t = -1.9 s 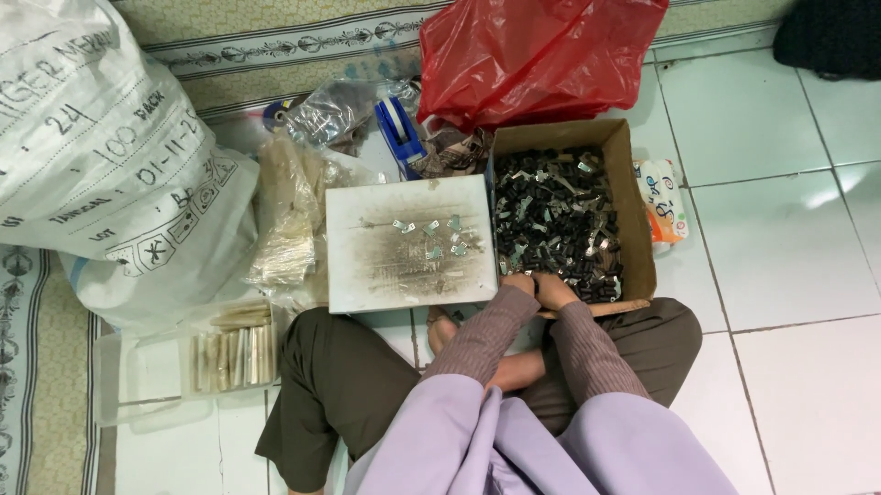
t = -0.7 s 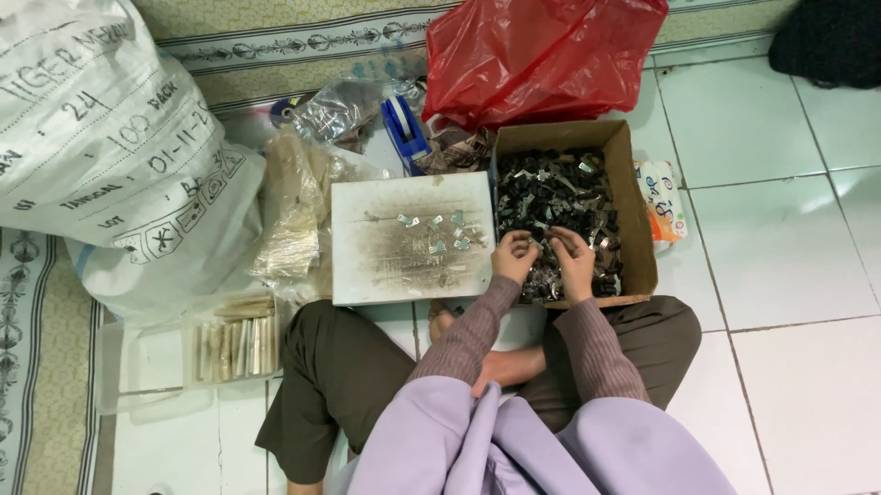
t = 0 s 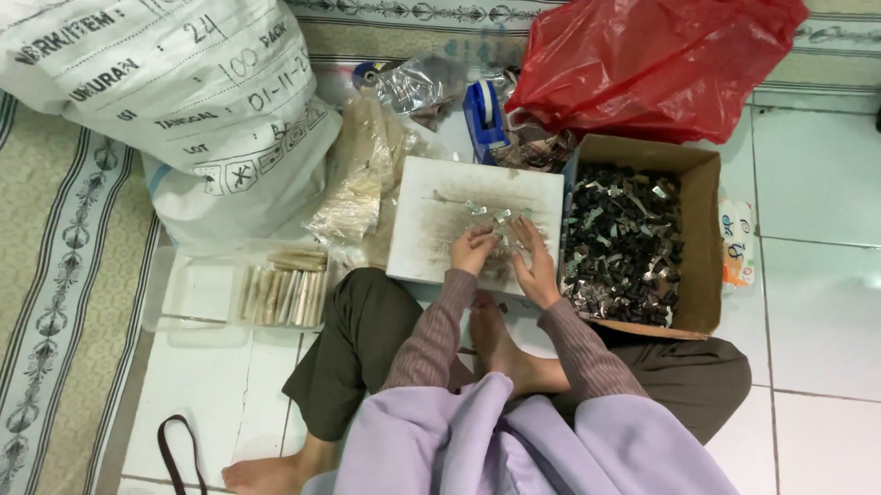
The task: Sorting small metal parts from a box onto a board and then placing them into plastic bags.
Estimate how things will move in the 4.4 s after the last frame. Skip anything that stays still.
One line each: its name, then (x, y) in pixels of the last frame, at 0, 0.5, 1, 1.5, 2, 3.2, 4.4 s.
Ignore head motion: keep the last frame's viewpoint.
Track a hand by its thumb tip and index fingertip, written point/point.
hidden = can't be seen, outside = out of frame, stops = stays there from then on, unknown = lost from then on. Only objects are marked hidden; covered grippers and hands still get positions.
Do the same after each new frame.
small bunch of silver metal clips: (489, 235) (469, 231) stops
left hand: (497, 236)/(489, 230) (479, 231)/(467, 222) (480, 235)/(468, 227) (496, 235)/(485, 220) (579, 284)/(576, 277) (591, 271)/(588, 251) (610, 264)/(609, 255)
right hand: (513, 252)/(521, 214) (495, 253)/(496, 238) (496, 249)/(502, 235) (622, 240)/(622, 235) (590, 302)/(597, 282) (607, 276)/(605, 267) (612, 263)/(612, 257)

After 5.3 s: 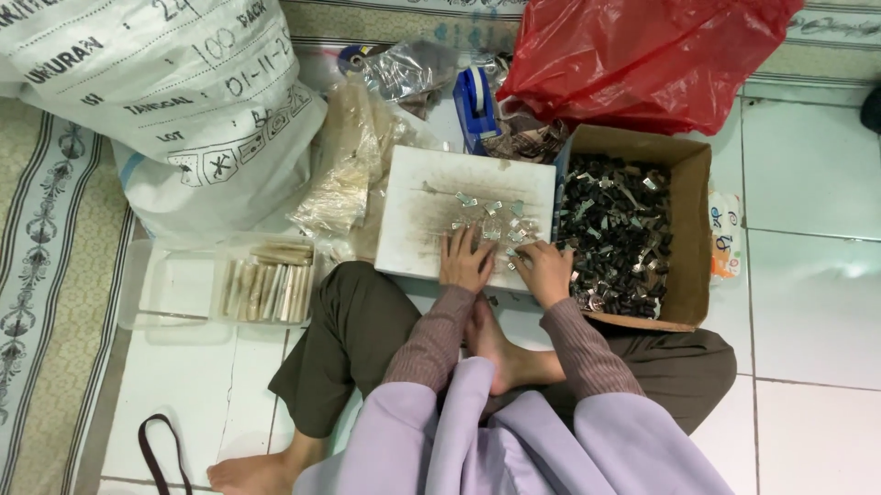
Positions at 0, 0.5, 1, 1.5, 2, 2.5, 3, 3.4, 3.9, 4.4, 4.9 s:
small bunch of silver metal clips: hidden hidden hidden hidden hidden hidden (585, 254) (593, 241) (604, 249) (603, 243) (574, 242)
left hand: (492, 253)/(492, 244) (489, 248)/(482, 229) (577, 262)/(585, 246) (562, 264)/(565, 263) (579, 256)/(576, 241) (564, 274)/(568, 260) (577, 262)/(578, 244) (588, 239)/(587, 230) (587, 232)/(585, 222) (608, 239)/(604, 236) (566, 239)/(568, 231)
right hand: (516, 258)/(519, 252) (562, 241)/(564, 236) (580, 283)/(585, 249) (579, 264)/(592, 246) (587, 251)/(589, 241) (578, 269)/(596, 254) (586, 258)/(591, 257) (596, 249)/(600, 234) (615, 244)/(617, 238) (609, 243)/(609, 242) (584, 242)/(585, 236)

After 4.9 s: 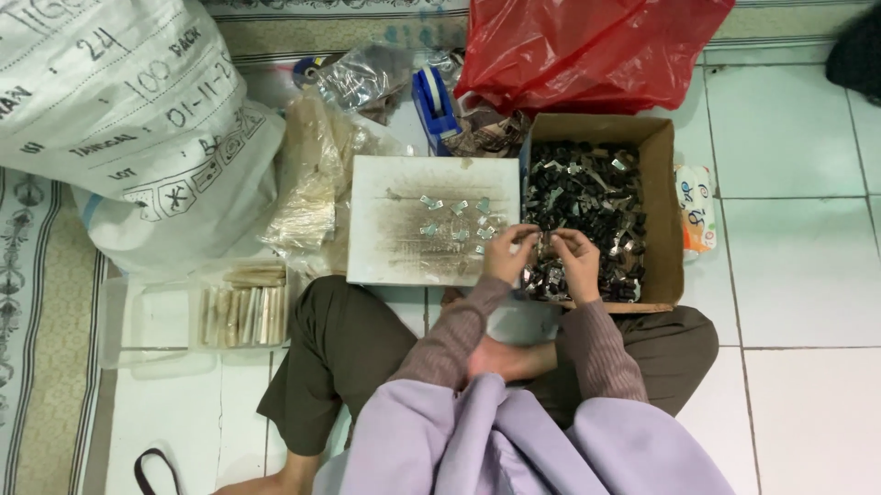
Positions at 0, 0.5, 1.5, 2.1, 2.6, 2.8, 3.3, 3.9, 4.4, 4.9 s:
small bunch of silver metal clips: (542, 238) (462, 249) (452, 248) (461, 247) stops
left hand: (534, 235)/(536, 227) (465, 256)/(462, 249) (456, 259)/(453, 231) (516, 230)/(519, 218) (546, 266)/(553, 238) (539, 256)/(539, 238) (540, 258)/(538, 242) (546, 252)/(543, 252) (544, 247)/(539, 239) (552, 245)/(547, 240)
right hand: (553, 237)/(554, 230) (483, 249)/(476, 242) (465, 259)/(459, 249) (584, 238)/(584, 230) (557, 255)/(554, 243) (553, 253)/(559, 235) (555, 262)/(554, 250) (553, 266)/(556, 252) (558, 279)/(560, 265) (555, 268)/(557, 265)

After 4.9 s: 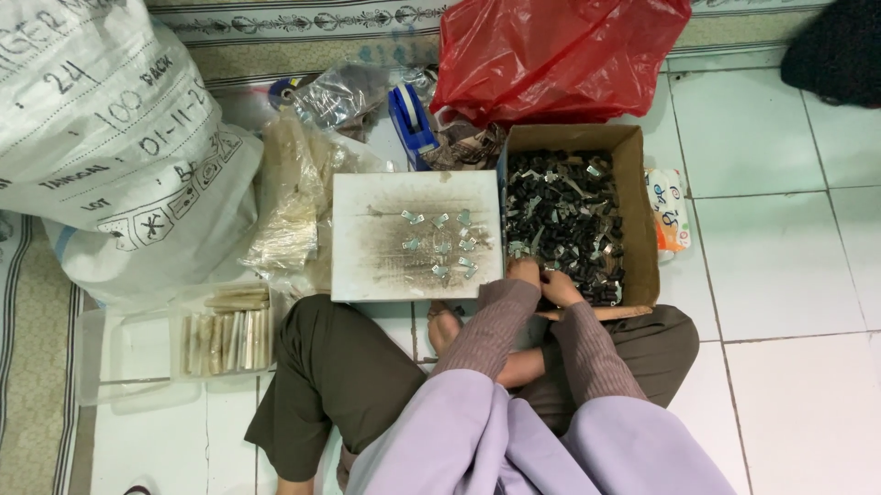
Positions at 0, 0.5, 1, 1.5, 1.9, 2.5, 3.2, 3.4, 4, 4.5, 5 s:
small bunch of silver metal clips: hidden (547, 263) (569, 255) (569, 258) (569, 259) (570, 263) (559, 255) (564, 242) (567, 246) (566, 245) (445, 278)
left hand: (531, 261)/(526, 256) (543, 262)/(544, 259) (546, 241)/(542, 240) (526, 283)/(521, 273) (538, 268)/(532, 269) (529, 274)/(519, 255) (557, 250)/(548, 242) (560, 242)/(553, 233) (565, 245)/(561, 239) (562, 250)/(561, 243) (440, 271)/(436, 271)
right hand: (536, 282)/(539, 279) (551, 256)/(547, 252) (579, 243)/(579, 239) (574, 244)/(579, 239) (575, 247)/(579, 241) (576, 248)/(580, 243) (581, 254)/(582, 249) (586, 247)/(585, 241) (572, 250)/(582, 239) (568, 252)/(578, 244) (459, 285)/(459, 270)

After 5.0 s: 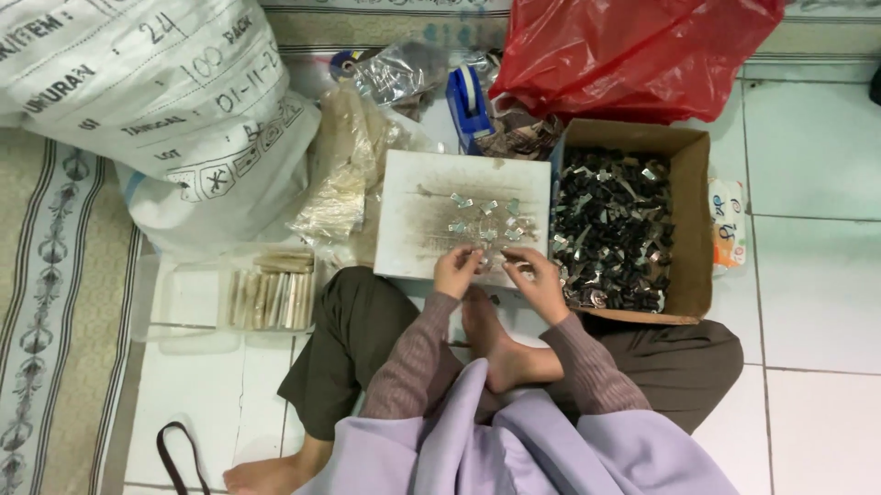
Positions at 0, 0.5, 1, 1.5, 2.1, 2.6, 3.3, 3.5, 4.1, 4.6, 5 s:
small bunch of silver metal clips: (485, 258) (440, 251) hidden hidden (474, 243) stops
left hand: (482, 251)/(477, 250) (459, 249)/(450, 246) (489, 259)/(488, 248) (499, 250)/(498, 238) (578, 305)/(575, 277) (574, 302)/(567, 272) (578, 308)/(566, 274) (578, 295)/(572, 261) (593, 253)/(593, 250) (581, 274)/(578, 254) (562, 289)/(557, 281)
right hand: (503, 265)/(505, 250) (506, 266)/(508, 248) (510, 263)/(509, 252) (551, 245)/(547, 239) (578, 280)/(580, 268) (591, 276)/(584, 268) (584, 277)/(584, 272) (589, 269)/(589, 268) (603, 257)/(599, 254) stops

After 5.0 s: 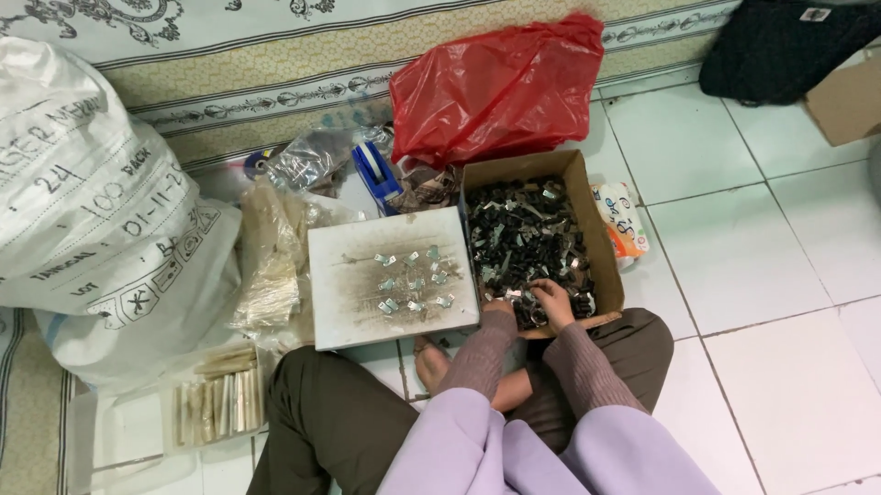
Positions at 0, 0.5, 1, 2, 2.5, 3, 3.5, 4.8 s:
small bunch of silver metal clips: (533, 289) (529, 289) (538, 284) (524, 297) (523, 298) (526, 298) (513, 275) (475, 299)
left hand: (507, 322)/(502, 316) (519, 307)/(515, 303) (518, 292)/(490, 260) (504, 337)/(505, 331) (502, 335)/(498, 330) (503, 320)/(504, 319) (499, 273)/(492, 269) (480, 307)/(475, 297)
right hand: (531, 288)/(529, 282) (528, 287)/(531, 279) (538, 276)/(540, 272) (516, 299)/(518, 293) (520, 298)/(520, 292) (522, 297)/(525, 290) (514, 278)/(519, 268) (480, 300)/(479, 294)

